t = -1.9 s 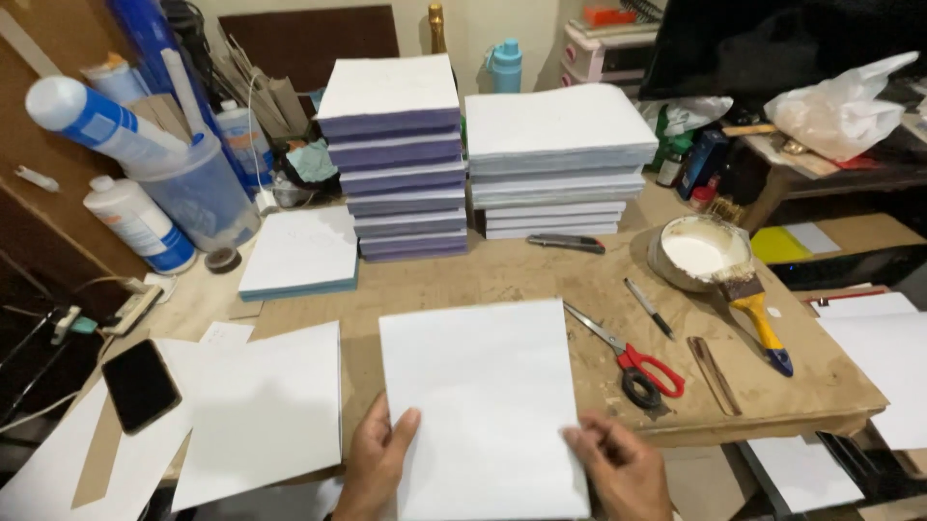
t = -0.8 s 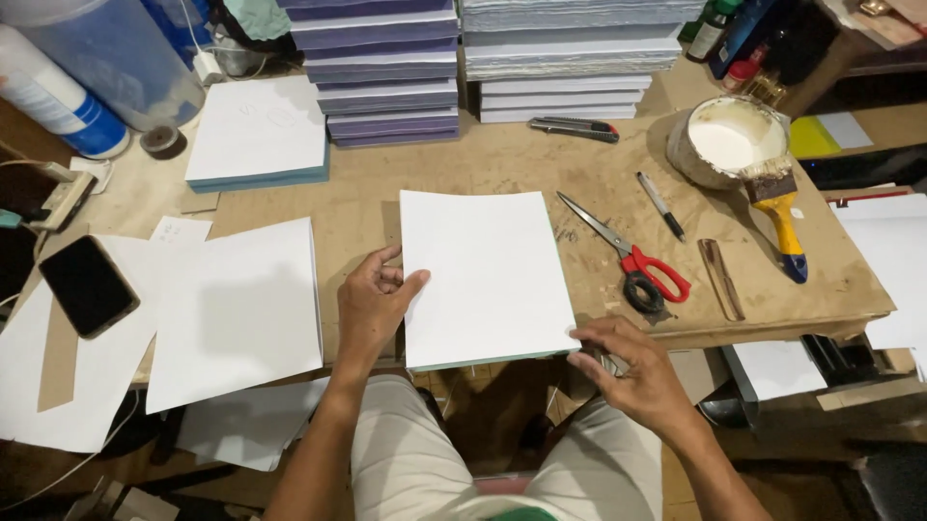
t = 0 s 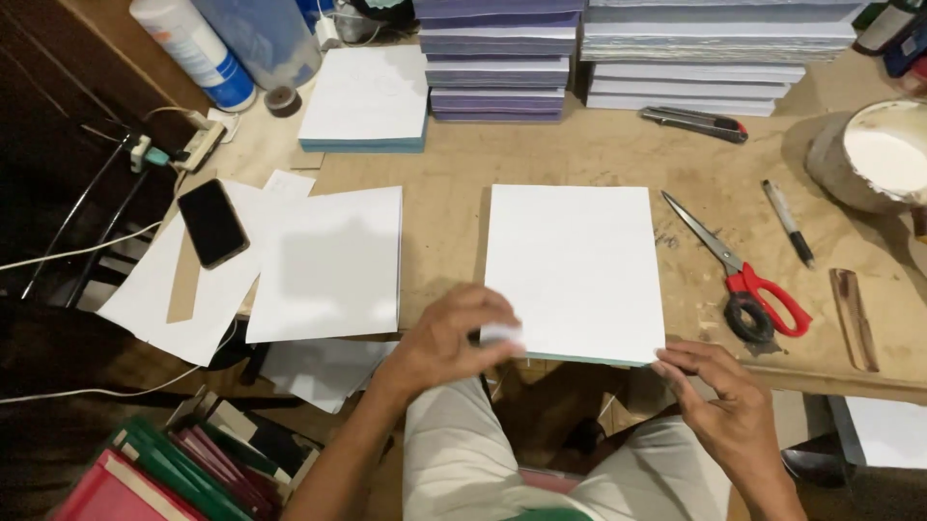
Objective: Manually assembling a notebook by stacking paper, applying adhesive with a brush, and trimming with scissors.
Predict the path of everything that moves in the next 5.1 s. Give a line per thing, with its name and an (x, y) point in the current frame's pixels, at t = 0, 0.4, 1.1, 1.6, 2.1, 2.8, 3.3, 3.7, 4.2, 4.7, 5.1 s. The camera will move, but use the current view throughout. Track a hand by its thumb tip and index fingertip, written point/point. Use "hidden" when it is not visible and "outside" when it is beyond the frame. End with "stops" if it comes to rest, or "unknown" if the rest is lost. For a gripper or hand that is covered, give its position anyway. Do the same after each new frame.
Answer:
green paper pad with white cover sheet: (574, 271) (579, 274) (582, 266) (585, 268) (583, 269) (576, 251) (569, 258) stops
flat brown wooden folding stick: (853, 320) (853, 320) (853, 320) (853, 320) (853, 320) (853, 320) (853, 320) (853, 320) (853, 320) (875, 320) (534, 334)
left hand: (516, 344)/(515, 319) (521, 362)/(520, 348) (523, 350)/(514, 345) (526, 349)/(516, 345) (525, 349)/(516, 347) (512, 335)/(509, 328) (574, 343)/(578, 338) (504, 339)/(509, 330) (505, 342)/(506, 330) (505, 332)/(506, 304) (498, 331)/(513, 264)
right hand: (659, 374)/(657, 356) (659, 373)/(660, 358) (656, 370)/(658, 352) (657, 372)/(661, 361) (661, 373)/(658, 357) (661, 355)/(658, 335) (664, 350)/(657, 340) (629, 353)/(623, 341) (707, 356)/(689, 339) (862, 337)/(896, 329) (540, 379)/(540, 326)

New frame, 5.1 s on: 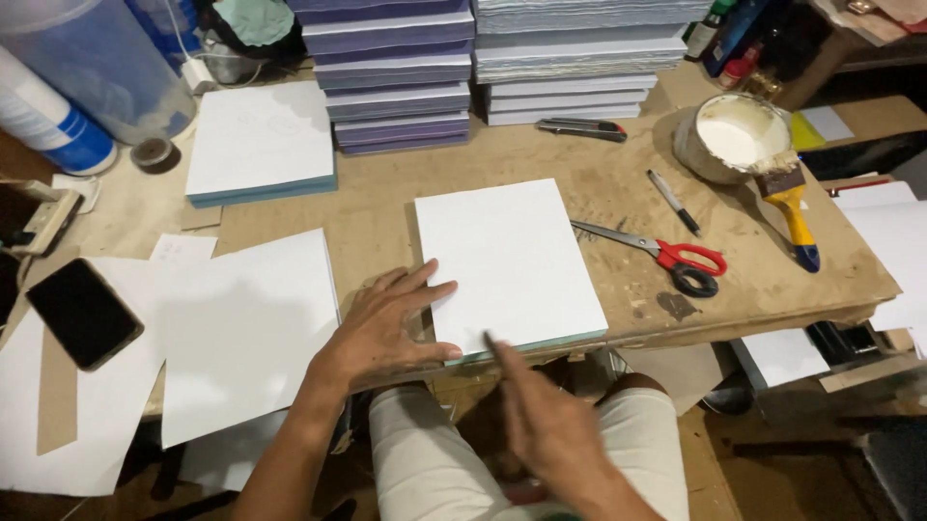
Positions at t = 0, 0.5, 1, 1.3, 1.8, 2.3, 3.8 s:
green paper pad with white cover sheet: (505, 269) (502, 269) (504, 267) (505, 268) (506, 273) (508, 270) (522, 261)
flat brown wooden folding stick: (494, 349) (597, 321) (468, 351) (497, 353) (665, 317) (613, 341) (741, 216)
left hand: (459, 355)/(456, 285) (453, 356)/(454, 289) (434, 390)/(453, 288) (455, 361)/(450, 288) (468, 356)/(442, 290) (470, 354)/(447, 291) (483, 318)/(463, 295)
right hand: (509, 391)/(499, 340) (593, 364)/(601, 323) (479, 405)/(471, 358) (506, 408)/(500, 361) (646, 359)/(650, 322) (612, 377)/(611, 323) (693, 253)/(694, 231)

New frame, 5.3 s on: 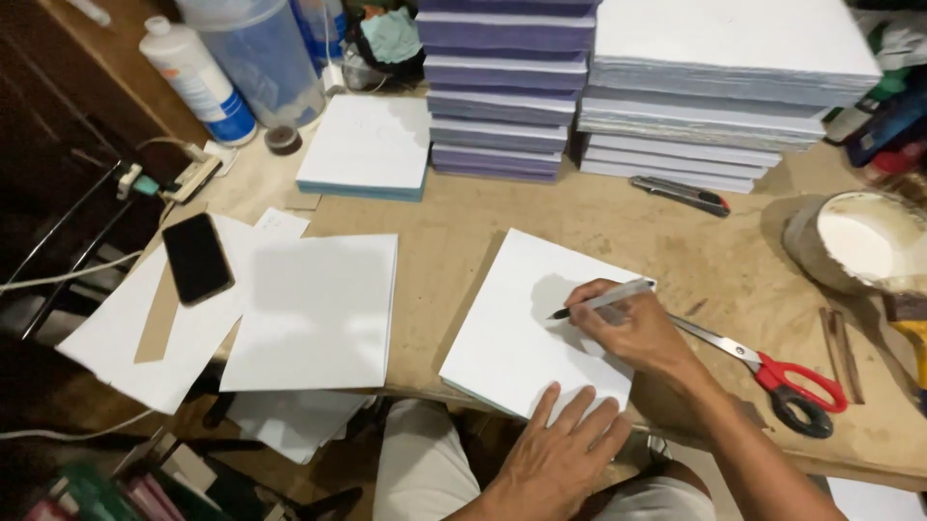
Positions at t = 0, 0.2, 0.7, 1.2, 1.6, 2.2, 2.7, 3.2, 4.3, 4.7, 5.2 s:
green paper pad with white cover sheet: (547, 327) (545, 330) (538, 328) (546, 334) (554, 334) (625, 291) (555, 372) (548, 366) (571, 406) (571, 406) (561, 398)
scissors with red and black handles: (759, 362) (759, 362) (759, 362) (759, 362) (759, 362) (759, 362) (845, 460) outside outside outside outside
white marker pen with black grip: (604, 298) (566, 302) (614, 289) (622, 327) (719, 291) (742, 297) stops
left hand: (603, 482)/(622, 419) (601, 444)/(620, 418) (607, 444)/(622, 415) (602, 439)/(622, 418) (591, 438)/(623, 409) (571, 306)/(569, 278) (465, 385)/(447, 363) (576, 455)/(552, 430) (621, 503)/(598, 468) (622, 501)/(597, 466) (568, 477)/(567, 470)
right hand: (573, 308)/(569, 310) (537, 312)/(534, 317) (584, 298)/(580, 311) (595, 327)/(597, 345) (679, 297)/(674, 322) (819, 346)/(815, 352) (813, 497)/(827, 476) outside outside outside outside

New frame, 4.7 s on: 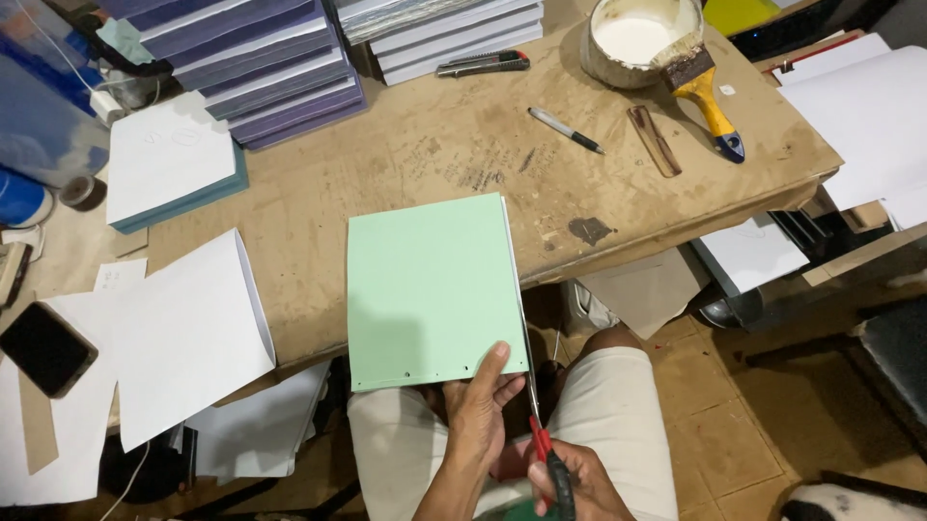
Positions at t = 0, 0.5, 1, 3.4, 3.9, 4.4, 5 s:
green paper pad with white cover sheet: (433, 292) (435, 292) (447, 325) (440, 354) (411, 289) (423, 303) (422, 303)
scissors with red and black handles: (535, 421) (538, 421) (543, 419) (583, 384) (577, 398) (559, 423) (544, 414)
left hand: (504, 347)/(487, 331) (467, 353)/(472, 348) (465, 381)/(430, 359) (422, 403)/(403, 357) (365, 382)/(393, 354) (473, 345)/(483, 341) (474, 346)/(485, 338)
right hand: (529, 465)/(529, 479) (529, 466)/(531, 472) (532, 455)/(528, 467) (559, 416)/(567, 432) (562, 433)/(568, 452) (572, 470)/(566, 490) (547, 450)/(544, 470)

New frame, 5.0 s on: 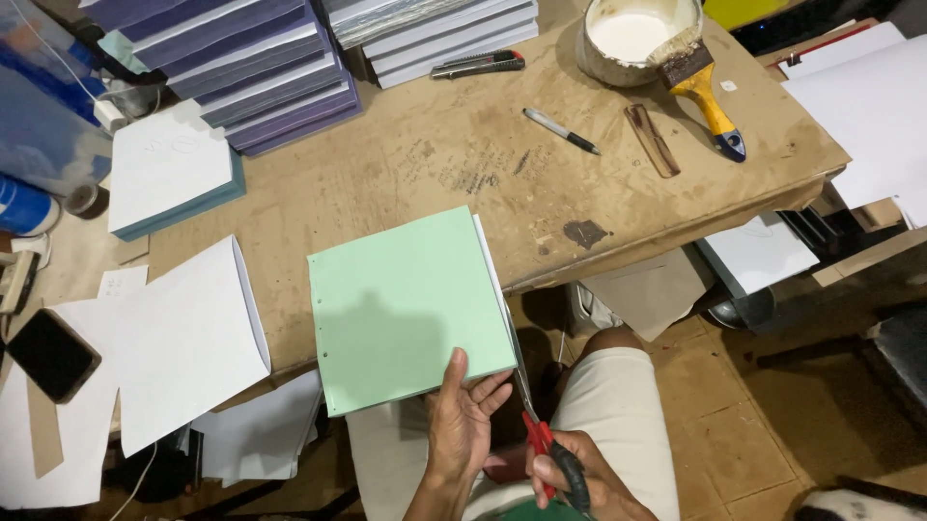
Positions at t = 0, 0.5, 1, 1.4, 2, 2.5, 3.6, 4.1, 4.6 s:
green paper pad with white cover sheet: (410, 310) (409, 308) (411, 308) (410, 309) (422, 346) (423, 355) hidden hidden (433, 392)
scissors with red and black handles: (533, 423) (532, 421) (531, 419) (531, 418) (535, 423) (539, 422) (536, 418) (538, 427) (610, 378)
left hand: (462, 354)/(475, 345) (461, 353)/(478, 354) (461, 353)/(478, 342) (432, 358)/(447, 344) (459, 429)/(445, 396) (455, 406)/(436, 391) unknown
right hand: (536, 460)/(534, 479) (536, 459)/(534, 475) (525, 461)/(523, 469) (523, 462)/(543, 478) (528, 465)/(547, 478) (526, 459)/(553, 471) (540, 469)/(527, 459) (520, 466)/(512, 461) (599, 419)/(610, 420)

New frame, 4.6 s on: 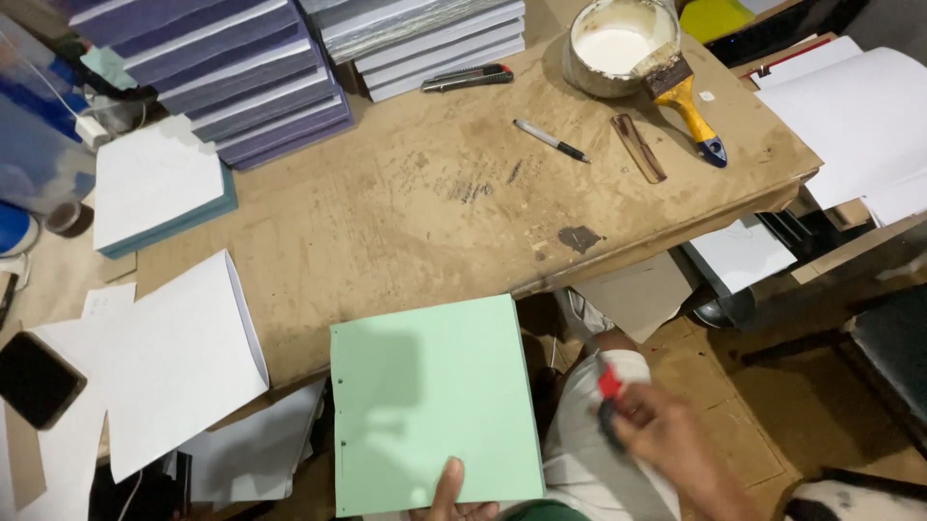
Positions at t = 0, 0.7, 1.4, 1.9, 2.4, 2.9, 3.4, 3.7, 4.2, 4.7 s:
green paper pad with white cover sheet: (433, 404) (432, 408) (484, 480) (371, 198) (397, 197) (387, 225) (382, 256) (391, 254) (391, 256) (383, 256)
scissors with red and black handles: (608, 382) (586, 184) stops
left hand: (424, 482)/(430, 449) (451, 471)/(457, 449) outside/(429, 475) (303, 262)/(263, 218) (340, 253)/(310, 220) (343, 273)/(314, 253) (358, 381)/(327, 305) (371, 361)/(340, 314) (371, 371)/(332, 317) (337, 314)/(325, 287)
right hand: (600, 423)/(610, 423) (581, 225)/(584, 223) (541, 452)/(525, 411) (436, 214)/(448, 152) (451, 223)/(455, 198) (431, 233)/(453, 223) (495, 295)/(493, 256) (489, 314)/(491, 267) (490, 322)/(491, 270) (466, 273)/(482, 246)

